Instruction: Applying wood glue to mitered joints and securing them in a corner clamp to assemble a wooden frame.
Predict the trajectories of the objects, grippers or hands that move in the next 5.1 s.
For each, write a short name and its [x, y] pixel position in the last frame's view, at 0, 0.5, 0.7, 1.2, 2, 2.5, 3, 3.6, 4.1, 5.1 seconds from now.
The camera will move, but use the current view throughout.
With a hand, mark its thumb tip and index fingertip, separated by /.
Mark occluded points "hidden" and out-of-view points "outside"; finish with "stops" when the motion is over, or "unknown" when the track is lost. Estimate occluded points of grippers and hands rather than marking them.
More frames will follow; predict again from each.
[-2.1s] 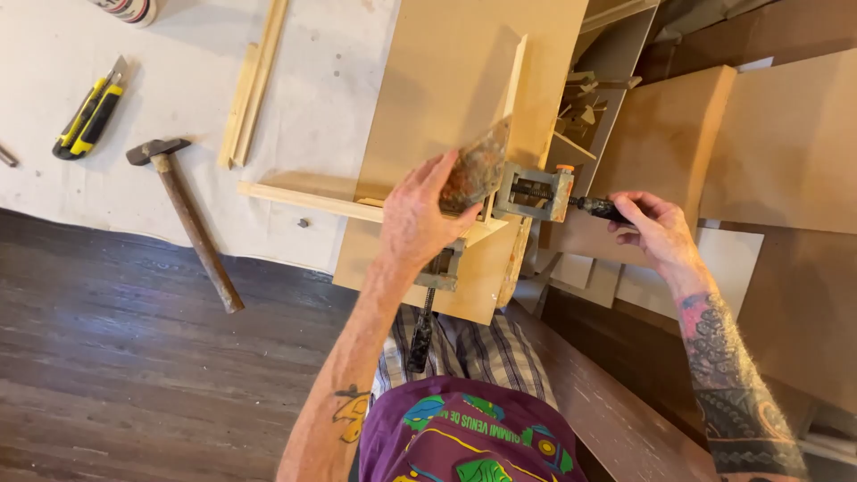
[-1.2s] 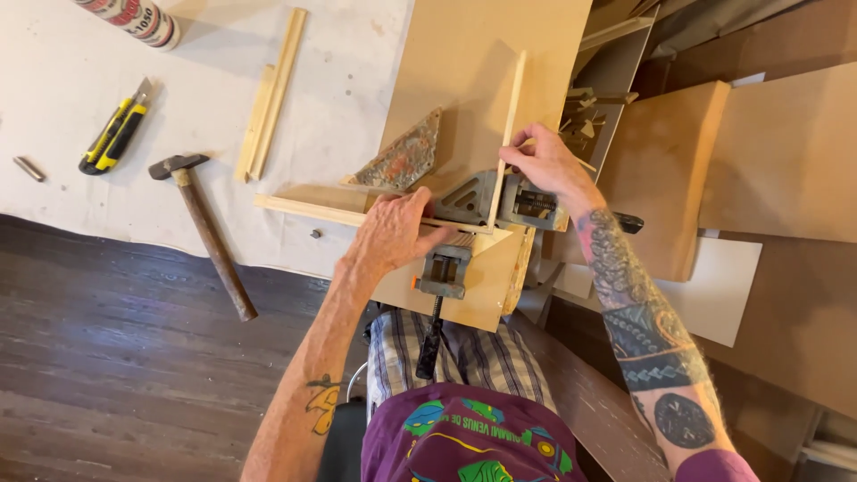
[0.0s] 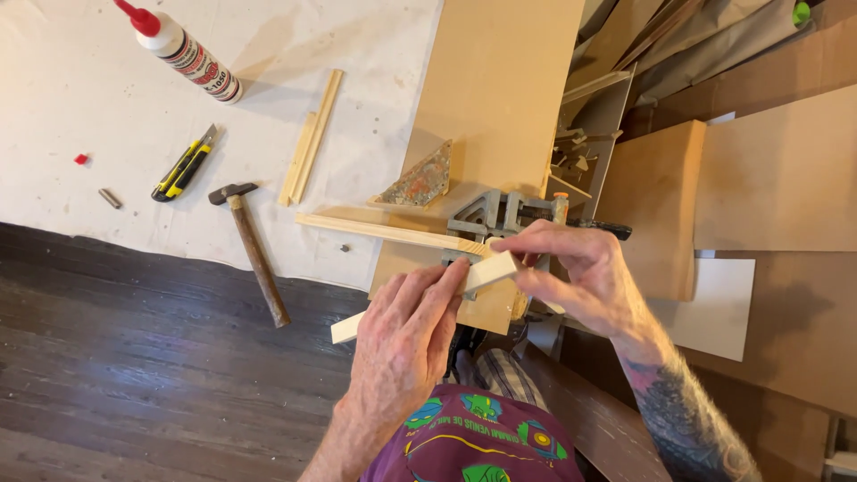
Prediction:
L-shaped glued wooden frame half: [479, 273] [480, 313] [472, 323] [469, 332] [468, 332] [465, 331] [416, 331] [161, 264] [151, 236] [141, 204]
left hand: [456, 299]/[463, 260] [454, 338]/[461, 294] [443, 347]/[453, 304] [441, 357]/[449, 314] [437, 357]/[449, 315] [437, 351]/[449, 311] [385, 358]/[396, 321] [155, 325]/[151, 315] [149, 288]/[145, 282] [200, 183]/[190, 161]
right hand: [519, 275]/[497, 247] [505, 338]/[511, 304] [556, 392]/[543, 303] [578, 409]/[516, 282] [581, 438]/[527, 307] [577, 446]/[503, 320] [525, 309]/[534, 294] [467, 270]/[462, 248] [361, 306]/[347, 289] [335, 305]/[327, 279]

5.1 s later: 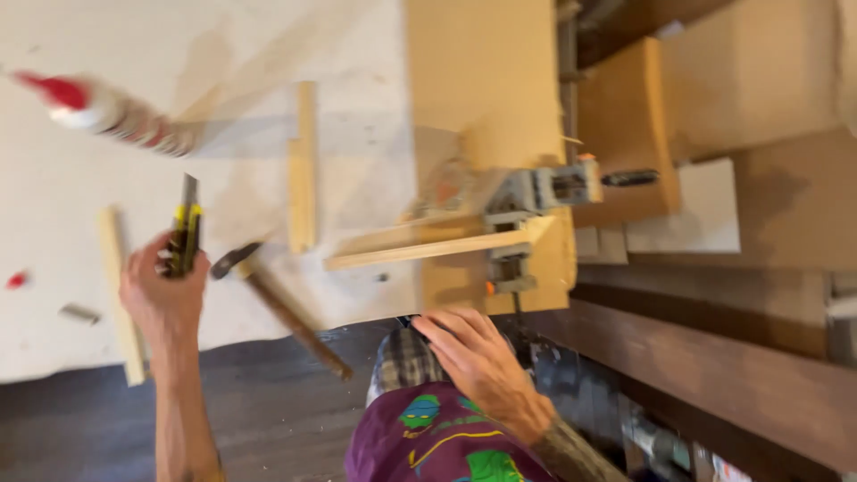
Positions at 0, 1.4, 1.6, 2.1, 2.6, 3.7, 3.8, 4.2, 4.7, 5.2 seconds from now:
yellow and black utility knife: [183, 236] [567, 274] [560, 276] [567, 273] [570, 263] [569, 267] [567, 270] [590, 282] [499, 305] [316, 300]
left hand: [196, 256]/[173, 235] [502, 254]/[505, 229] [503, 253]/[504, 229] [503, 255]/[503, 231] [501, 256]/[501, 231] [498, 257]/[499, 231] [498, 256]/[500, 230] [541, 295]/[521, 266] [399, 318]/[403, 329] [240, 434]/[271, 461]
right hand: [433, 344]/[417, 321] [538, 263]/[539, 246] [533, 262]/[533, 249] [544, 259]/[539, 243] [548, 249]/[549, 234] [552, 258]/[546, 242] [554, 278]/[542, 243] [571, 277]/[570, 265] [467, 315]/[463, 297] [305, 312]/[314, 332]

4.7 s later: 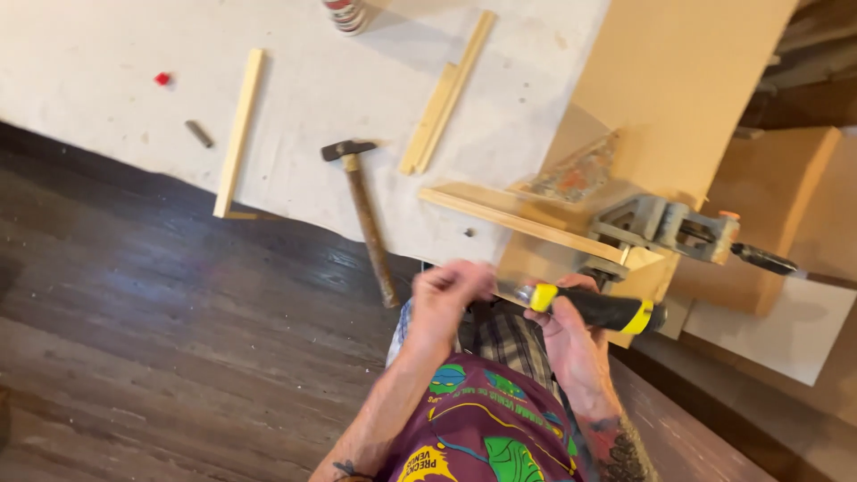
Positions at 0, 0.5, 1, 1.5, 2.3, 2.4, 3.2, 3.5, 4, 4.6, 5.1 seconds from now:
yellow and black utility knife: [592, 307] [419, 218] [297, 141] stops
long mitered wooden strip: [454, 91] [454, 91] [454, 91] [462, 64] [571, 174] [557, 215] [526, 227] [488, 253] [508, 312] [548, 343] [562, 355]
short mitered wooden strip: [428, 119] [428, 119] [428, 119] [439, 95] [516, 220] [511, 252] [524, 265] [528, 269] [563, 304] [600, 328] [606, 337]
left hand: [492, 271]/[490, 283] [298, 301]/[312, 338] [312, 311]/[339, 330] [449, 133]/[430, 107] [540, 268]/[508, 212] [538, 236]/[509, 186] [525, 217]/[508, 200] [449, 255]/[443, 257] [570, 317]/[583, 284] [602, 334]/[627, 309] [618, 350]/[630, 317]
right hand: [560, 300]/[562, 282] [418, 221]/[409, 245] [291, 131]/[293, 132] [530, 183]/[530, 170] [533, 206]/[540, 197] [531, 222]/[539, 212] [540, 305]/[543, 269] [590, 272]/[593, 268] [594, 292]/[586, 287] [630, 305]/[631, 299] [633, 313]/[637, 305]

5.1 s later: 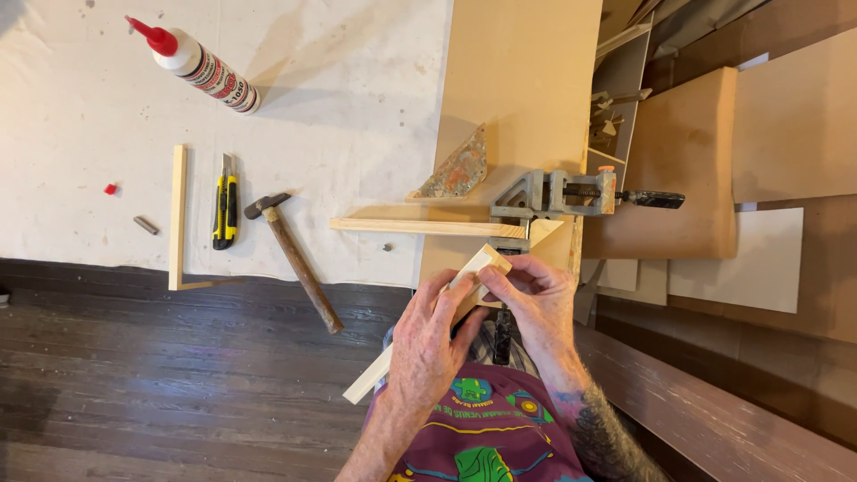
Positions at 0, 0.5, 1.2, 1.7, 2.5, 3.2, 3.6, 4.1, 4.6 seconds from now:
long mitered wooden strip: [420, 324] [411, 324] [250, 324] [157, 360] [252, 324] [262, 334] [268, 332] [263, 333] [235, 334]
short mitered wooden strip: [465, 300] [461, 303] [295, 291] [196, 324] [296, 303] [314, 322] [320, 319] [316, 320] [286, 317]
white glue bottle with red nozzle: [204, 71] [204, 71] [204, 71] [222, 67] [339, 171] [359, 147] [358, 142] [337, 132] [300, 55]
left hand: [479, 309]/[469, 276] [464, 312]/[461, 288] [304, 302]/[287, 279] [203, 330]/[192, 309] [307, 309]/[300, 283] [321, 327]/[318, 301] [327, 326]/[325, 299] [321, 327]/[319, 301] [291, 324]/[288, 299]
right hand: [483, 273]/[488, 266] [477, 285]/[488, 270] [369, 211]/[362, 227] [233, 44]/[217, 52] [363, 184]/[386, 145] [388, 151]/[401, 128] [389, 147]/[398, 125] [370, 138]/[384, 119] [303, 72]/[339, 44]

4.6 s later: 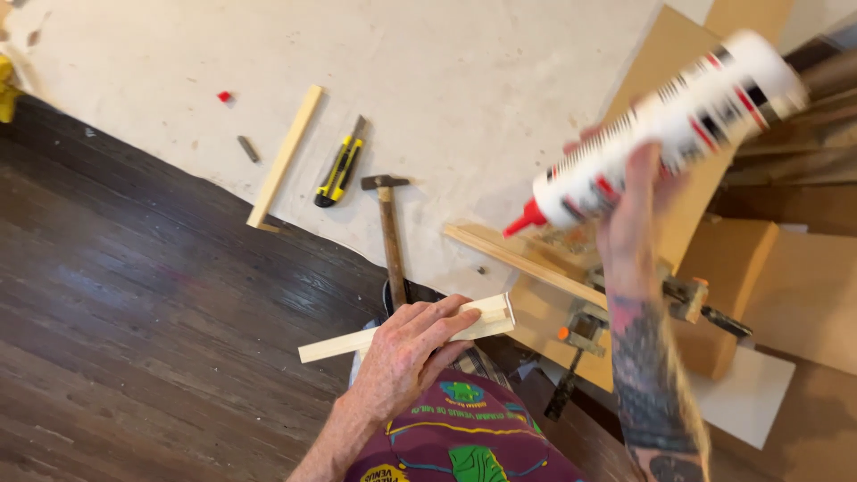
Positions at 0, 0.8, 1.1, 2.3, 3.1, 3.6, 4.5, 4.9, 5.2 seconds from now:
long mitered wooden strip: [404, 329] [338, 331] [385, 324] [502, 383] [514, 385] [494, 378] [496, 378] [499, 379] [503, 380]
short mitered wooden strip: [465, 333] [392, 324] [437, 332] [555, 408] [565, 407] [558, 389] [558, 388] [560, 389] [564, 392]
white glue bottle with red nozzle: [663, 134] [446, 86] stops
left hand: [467, 342]/[474, 317] [398, 336]/[396, 304] [444, 345]/[452, 315] [555, 423]/[571, 388] [563, 422]/[579, 386] [556, 403]/[567, 371] [558, 402]/[567, 369] [560, 403]/[570, 369] [565, 408]/[577, 372]
right hand: [633, 140]/[636, 117] [408, 135]/[388, 138] [528, 308]/[489, 287] [652, 378]/[617, 367] [660, 424]/[634, 414] [641, 437]/[606, 389] outside/[625, 400] outside/[621, 400] outside/[628, 403]

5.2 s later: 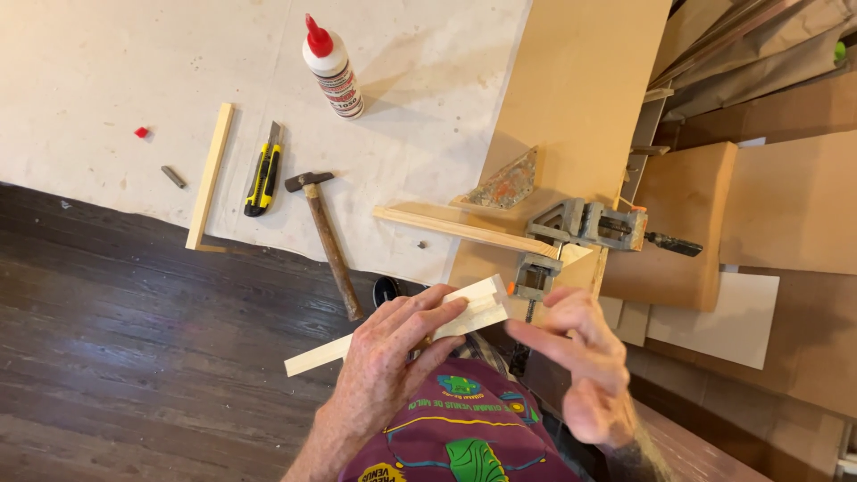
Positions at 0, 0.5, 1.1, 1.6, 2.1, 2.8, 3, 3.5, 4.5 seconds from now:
long mitered wooden strip: [392, 327] [417, 335] [427, 328] [473, 326] [501, 332] [536, 242] [558, 243] [470, 216] [478, 222]
short mitered wooden strip: [455, 327] [467, 341] [475, 334] [523, 334] [552, 345] [532, 279] [552, 285] [602, 166] [587, 175]
left hand: [460, 342]/[463, 304] [466, 360]/[471, 318] [475, 353]/[478, 310] [519, 350]/[529, 313] [549, 358]/[561, 327] [540, 294]/[560, 301] [556, 287]/[572, 291] [518, 239]/[529, 231] [504, 188]/[510, 169]
right hand: [578, 395]/[516, 322] [618, 369]/[523, 289] [609, 371]/[534, 316] [664, 339]/[614, 314] [697, 357]/[644, 309] [569, 335]/[575, 266] [581, 256]/[579, 223] [595, 176]/[628, 140] [580, 185]/[608, 162]

